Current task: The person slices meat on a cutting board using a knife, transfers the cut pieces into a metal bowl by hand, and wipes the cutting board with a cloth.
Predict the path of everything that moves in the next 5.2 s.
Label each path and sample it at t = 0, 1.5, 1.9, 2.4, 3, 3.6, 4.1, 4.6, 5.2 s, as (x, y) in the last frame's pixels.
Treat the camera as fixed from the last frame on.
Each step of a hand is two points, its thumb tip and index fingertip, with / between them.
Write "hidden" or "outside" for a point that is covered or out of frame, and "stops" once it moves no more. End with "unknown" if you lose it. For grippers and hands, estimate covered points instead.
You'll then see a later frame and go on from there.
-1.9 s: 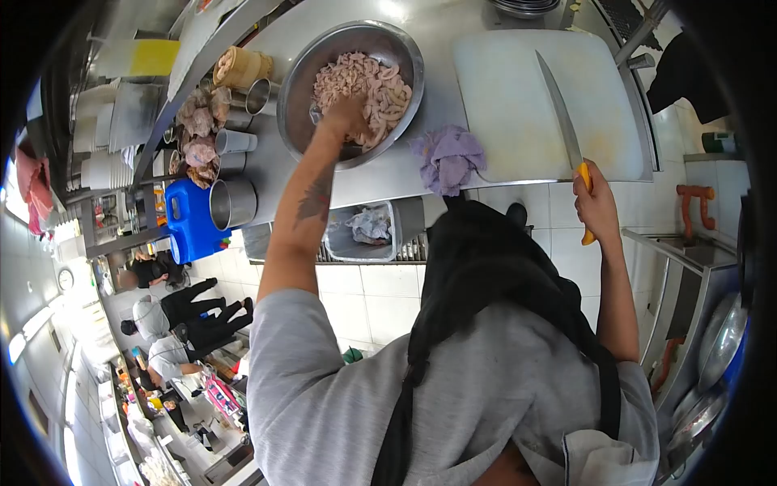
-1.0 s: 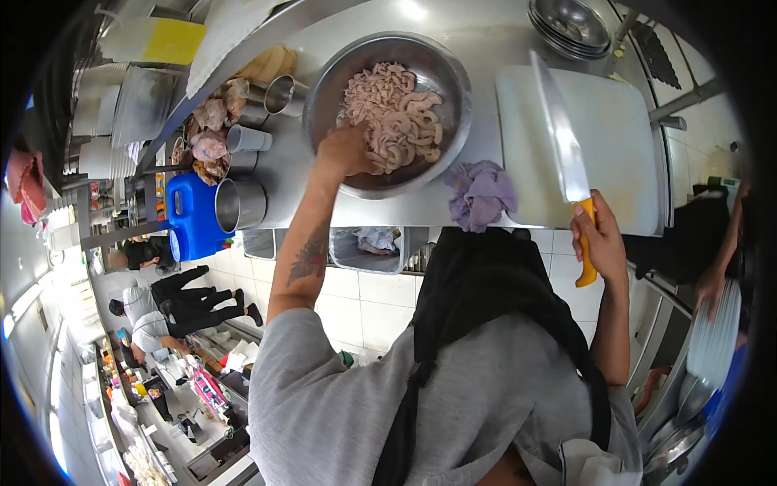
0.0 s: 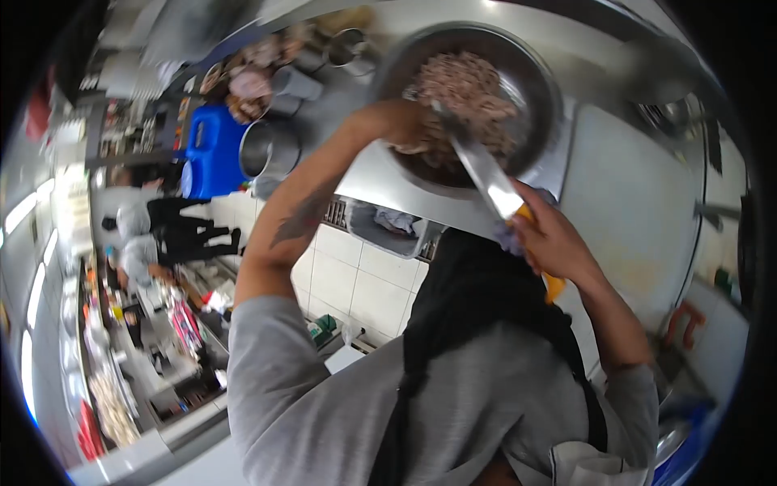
large knife with yellow handle: (498, 194) (652, 303) (643, 319) (603, 268) (603, 234) (646, 319) (668, 280) (658, 290) (648, 284)
bunch of pale pink meat strips: (431, 136) (638, 202) (637, 217) (636, 212) (640, 216) (625, 191) (645, 225) (638, 224) (636, 225)
left hand: (427, 141)/(426, 128) (665, 207)/(661, 188) (639, 211)/(638, 196) (564, 141)/(558, 122) (487, 88)/(478, 87) (627, 179)/(601, 148) (639, 259)/(658, 231) (638, 234)/(659, 190) (637, 240)/(649, 210)
right hand: (515, 221)/(510, 185) (651, 322)/(659, 300) (634, 340)/(648, 319) (591, 298)/(614, 269) (592, 261)/(608, 238) (636, 338)/(644, 329) (655, 306)/(668, 288) (649, 313)/(653, 306) (638, 311)/(644, 307)

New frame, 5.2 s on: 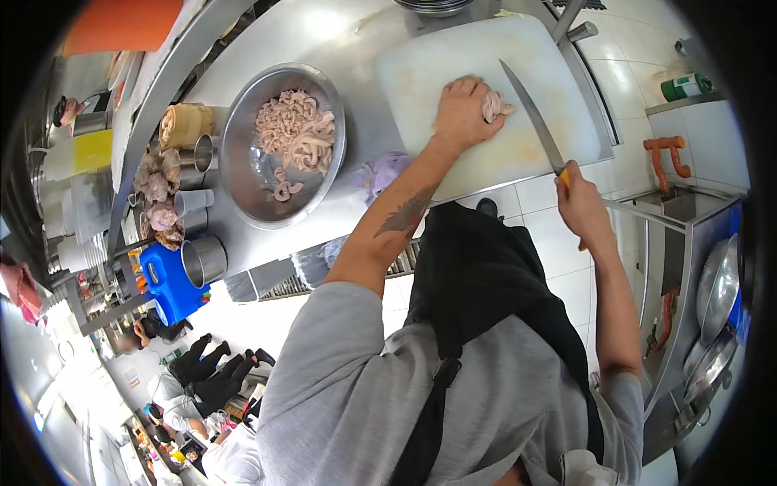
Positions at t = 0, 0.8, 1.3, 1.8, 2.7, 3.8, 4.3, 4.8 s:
large knife with yellow handle: (549, 146) (532, 144) (548, 121) (577, 162) (549, 119) (560, 155) (567, 149) (535, 145)
bunch of pale pink meat strips: (492, 107) (493, 115) (488, 120) (465, 107) (468, 104) (490, 119) (504, 105) (487, 113)
left hand: (502, 119)/(489, 83) (494, 109)/(493, 98) (474, 87)/(468, 77) (536, 113)/(532, 97) (530, 107)/(526, 100) (500, 142)/(503, 115) (502, 112)/(508, 96) (485, 109)/(487, 98)
right hand: (559, 179)/(566, 170) (552, 182)/(557, 177) (554, 145)/(560, 141) (580, 187)/(583, 190) (566, 147)/(564, 141) (569, 174)/(573, 180) (577, 173)/(582, 178) (546, 171)/(554, 174)

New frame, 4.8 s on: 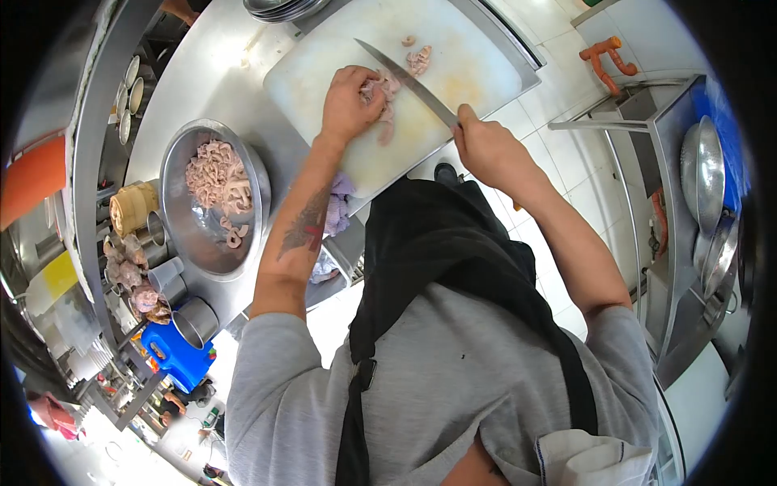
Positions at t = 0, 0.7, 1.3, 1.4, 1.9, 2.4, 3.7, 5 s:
large knife with yellow handle: (437, 107) (401, 75) (375, 80) (373, 78) (421, 114) (365, 91) (496, 115) (495, 143)
bunch of pale pink meat strips: (381, 92) (377, 99) (375, 103) (376, 106) (376, 107) (368, 113) (378, 119) (346, 125)
left hand: (378, 89)/(376, 77) (381, 96)/(379, 86) (376, 96)/(372, 92) (381, 102)/(374, 97) (380, 114)/(372, 96) (371, 108)/(369, 101) (395, 76)/(387, 74) (403, 126)/(404, 114)
right hand: (458, 130)/(470, 128) (423, 87)/(425, 81) (401, 105)/(400, 94) (399, 96)/(398, 86) (455, 138)/(457, 129) (390, 113)/(389, 102) (512, 140)/(520, 145) (527, 169)/(530, 160)

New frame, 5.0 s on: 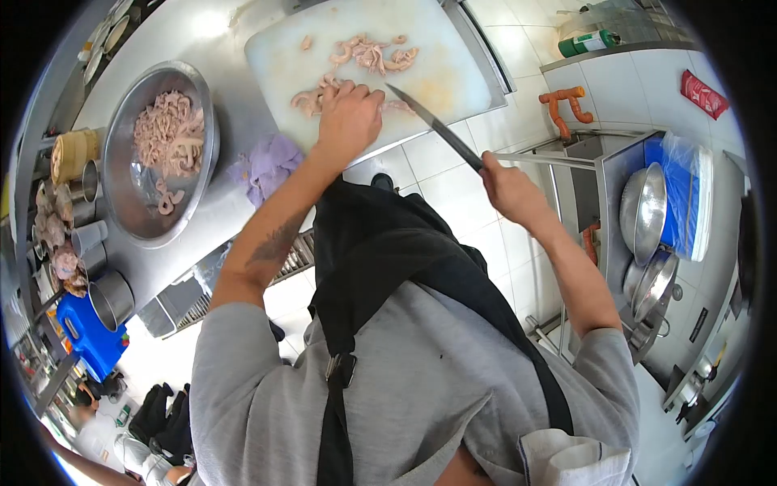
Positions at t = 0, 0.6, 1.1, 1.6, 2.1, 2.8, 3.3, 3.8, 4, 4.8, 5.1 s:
large knife with yellow handle: (459, 146) (429, 131) (450, 152) (473, 133) (425, 133) (438, 157) (461, 147) (469, 120) (478, 151) (454, 163) (439, 128)
bunch of pale pink meat strips: (321, 98) (320, 99) (331, 99) (327, 97) (322, 96) (341, 100) (327, 95) (350, 105) (342, 104) (326, 96) (325, 96)
left hand: (374, 112)/(379, 102) (391, 107)/(396, 101) (343, 54)/(338, 46) (394, 87)/(388, 80) (385, 108)/(386, 104) (388, 28)/(382, 31) (395, 107)/(392, 99) (384, 68)/(377, 63) (383, 61)/(371, 55) (387, 114)/(384, 105) (387, 105)/(385, 100)
right hand: (485, 173)/(489, 166) (452, 161)/(456, 156) (476, 177)/(481, 172) (485, 159)/(493, 160) (447, 162)/(447, 152) (459, 183)/(462, 177) (490, 185)/(493, 176) (483, 146)/(486, 140) (494, 178)/(496, 173) (483, 198)/(480, 186) (460, 150)/(462, 139)

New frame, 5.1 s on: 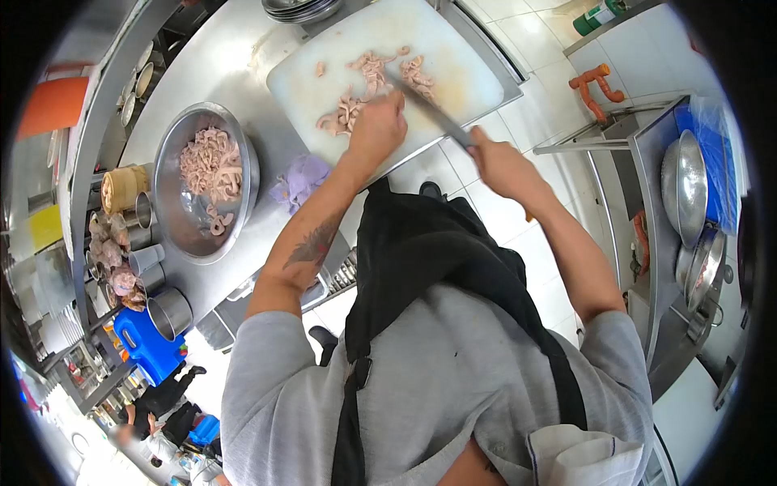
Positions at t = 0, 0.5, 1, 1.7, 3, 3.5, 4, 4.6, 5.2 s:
large knife with yellow handle: (452, 129) (460, 150) (429, 98) (448, 89) (353, 92) (396, 97) (492, 135) (483, 139) (498, 102)
left hand: (402, 115)/(399, 110) (352, 83)/(344, 82) (322, 88)/(316, 93) (331, 78)/(314, 62) (314, 14)/(314, 15) (144, 178)/(144, 173) (413, 90)/(404, 88) (422, 105)/(422, 96) (422, 85)/(420, 78)
right hand: (475, 147)/(476, 136) (492, 168)/(494, 163) (456, 112)/(453, 104) (465, 107)/(464, 99) (357, 110)/(369, 110) (412, 115)/(419, 107) (498, 155)/(503, 165) (505, 171)/(514, 167) (503, 127)/(507, 130)

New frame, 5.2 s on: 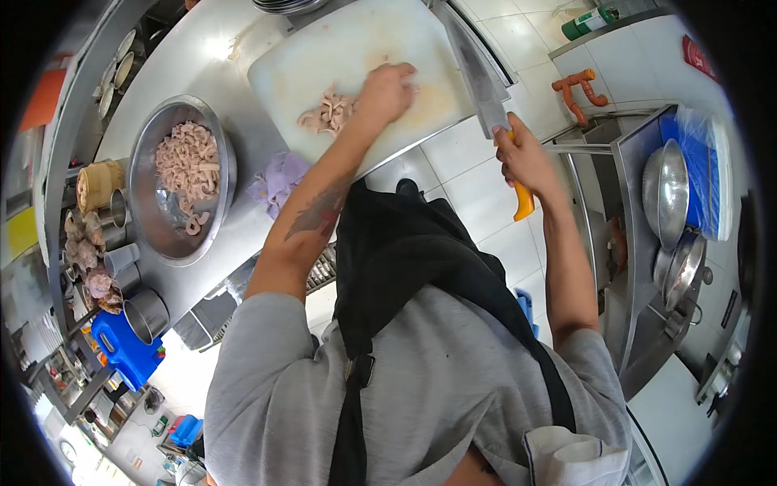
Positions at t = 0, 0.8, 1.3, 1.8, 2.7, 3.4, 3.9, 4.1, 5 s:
large knife with yellow handle: (488, 107) (438, 111) (405, 121) (356, 98) (379, 126) (409, 112) (409, 149) (409, 158) (405, 164)
bunch of pale pink meat strips: (329, 113) (337, 113) (364, 116) (362, 118) (353, 116) (349, 122) (355, 124) (349, 111) (347, 114)
left hand: (411, 85)/(409, 77) (339, 122)/(297, 96) (371, 121)/(362, 104) (362, 118)/(358, 106) (355, 126)/(352, 119) (355, 121)/(333, 97) (354, 130)/(350, 120) (349, 128)/(347, 121) (343, 134)/(339, 125)
right hand: (492, 132)/(495, 135) (446, 129)/(452, 130) (430, 147)/(438, 141) (380, 119)/(385, 111) (408, 150)/(406, 139) (429, 131)/(438, 126) (437, 170)/(444, 162) (433, 181)/(438, 170) (436, 187)/(442, 176)

